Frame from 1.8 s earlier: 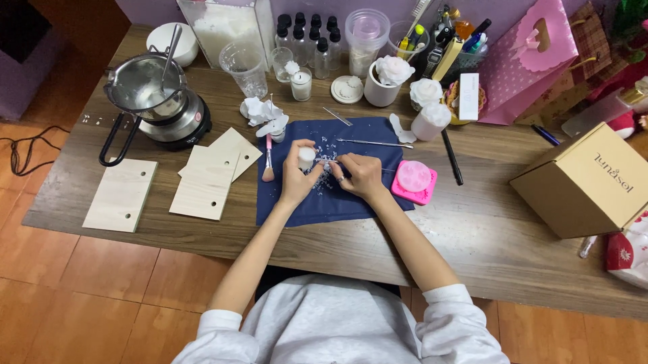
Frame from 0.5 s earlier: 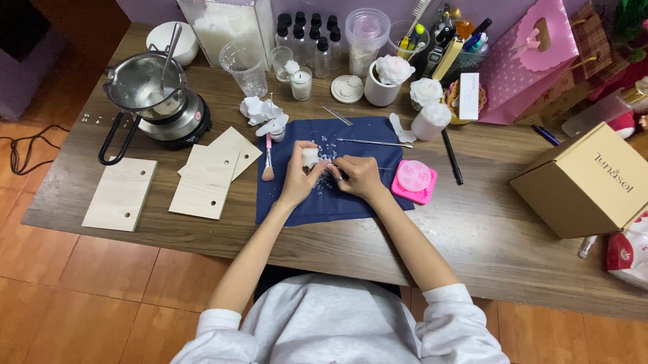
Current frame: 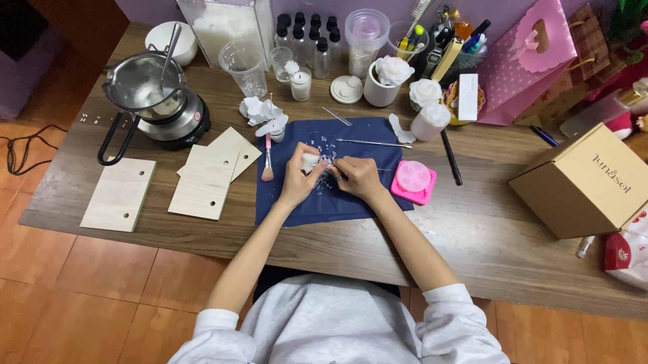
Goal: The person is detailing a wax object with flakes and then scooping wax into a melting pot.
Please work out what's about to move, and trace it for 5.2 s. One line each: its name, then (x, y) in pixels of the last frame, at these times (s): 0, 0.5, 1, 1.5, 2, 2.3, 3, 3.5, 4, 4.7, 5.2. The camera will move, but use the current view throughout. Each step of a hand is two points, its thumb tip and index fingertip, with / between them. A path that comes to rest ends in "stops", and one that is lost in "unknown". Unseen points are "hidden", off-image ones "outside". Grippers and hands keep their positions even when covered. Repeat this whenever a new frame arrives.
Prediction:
small white wax candle: (310, 161) (309, 163) (309, 161) (304, 156) (312, 151) (311, 153) (308, 145) stops
thin metal carving tool: (356, 167) (357, 167) (356, 167) (353, 168) (358, 162) (358, 163) (358, 161) (356, 163) (350, 161) (343, 162) (344, 162)
left hand: (326, 162)/(317, 156) (327, 162)/(318, 158) (322, 158)/(319, 160) (308, 148)/(310, 148) (306, 145)/(318, 138) (299, 141)/(315, 141) (297, 143)/(307, 139) (309, 146)/(307, 134) (294, 144)/(307, 139) stops
right hand: (332, 164)/(337, 168) (333, 165)/(336, 166) (332, 163)/(336, 167) (327, 168)/(336, 168) (340, 154)/(337, 153) (337, 153)/(336, 153) (336, 151)/(336, 150) (335, 155)/(330, 150) stops

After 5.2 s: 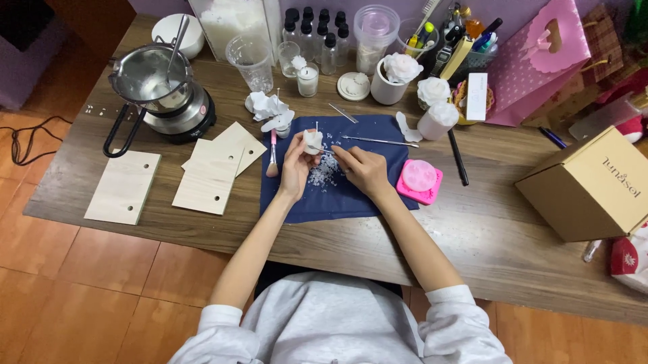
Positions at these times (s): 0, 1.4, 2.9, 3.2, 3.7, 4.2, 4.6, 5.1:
small white wax candle: (313, 142) (317, 160) (316, 158) (316, 159) (316, 159) (315, 154) (315, 150) (321, 149)
thin metal carving tool: (350, 160) (364, 148) (363, 157) stops
left hand: (303, 141)/(313, 132) (333, 159)/(326, 158) (330, 158)/(325, 156) (330, 159)/(325, 156) (330, 160)/(325, 155) (321, 152)/(317, 142) (318, 152)/(316, 142) (320, 151)/(329, 137)
right hand: (340, 152)/(335, 149) (370, 129)/(360, 132) (389, 127)/(349, 126) (385, 128)/(355, 133) (378, 133)/(375, 146) (378, 133)/(374, 144) (377, 133)/(371, 143) (377, 133)/(363, 141)

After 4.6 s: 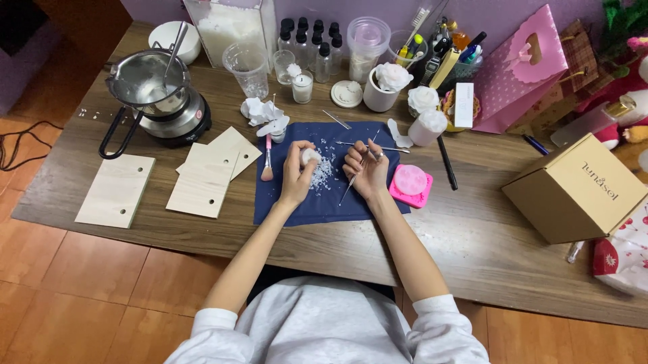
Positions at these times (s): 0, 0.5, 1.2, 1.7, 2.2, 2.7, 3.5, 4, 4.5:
thin metal carving tool: (359, 167) (358, 167) (359, 170) (355, 173) stops
left hand: (312, 158)/(310, 149) (314, 157)/(323, 144) (322, 156)/(316, 138) (323, 156)/(312, 145) (303, 149)/(313, 144) (303, 147)/(309, 143) (331, 167)/(318, 145) (327, 164)/(318, 147) (327, 163)/(313, 142)
right hand: (370, 140)/(364, 150) (369, 140)/(356, 148) (335, 154)/(336, 147) (333, 162)/(328, 162) (331, 166)/(327, 166) (330, 166)/(327, 167) (335, 174)/(336, 183) (332, 172)/(337, 184) (330, 169)/(331, 172)

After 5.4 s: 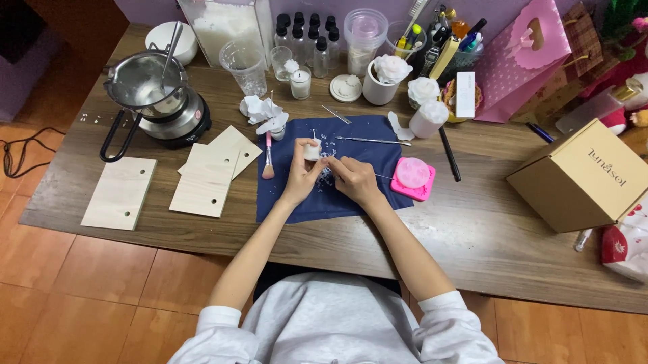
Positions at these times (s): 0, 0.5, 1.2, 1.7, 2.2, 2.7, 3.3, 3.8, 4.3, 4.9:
small white wax candle: (312, 151) (312, 151) (311, 154) (311, 153) (294, 145) (308, 145) (310, 149) stops
left hand: (325, 157)/(314, 146) (324, 156)/(314, 146) (324, 155)/(315, 150) (327, 155)/(315, 149) (310, 147)/(294, 137) (311, 151)/(304, 126) (329, 159)/(311, 145) stops

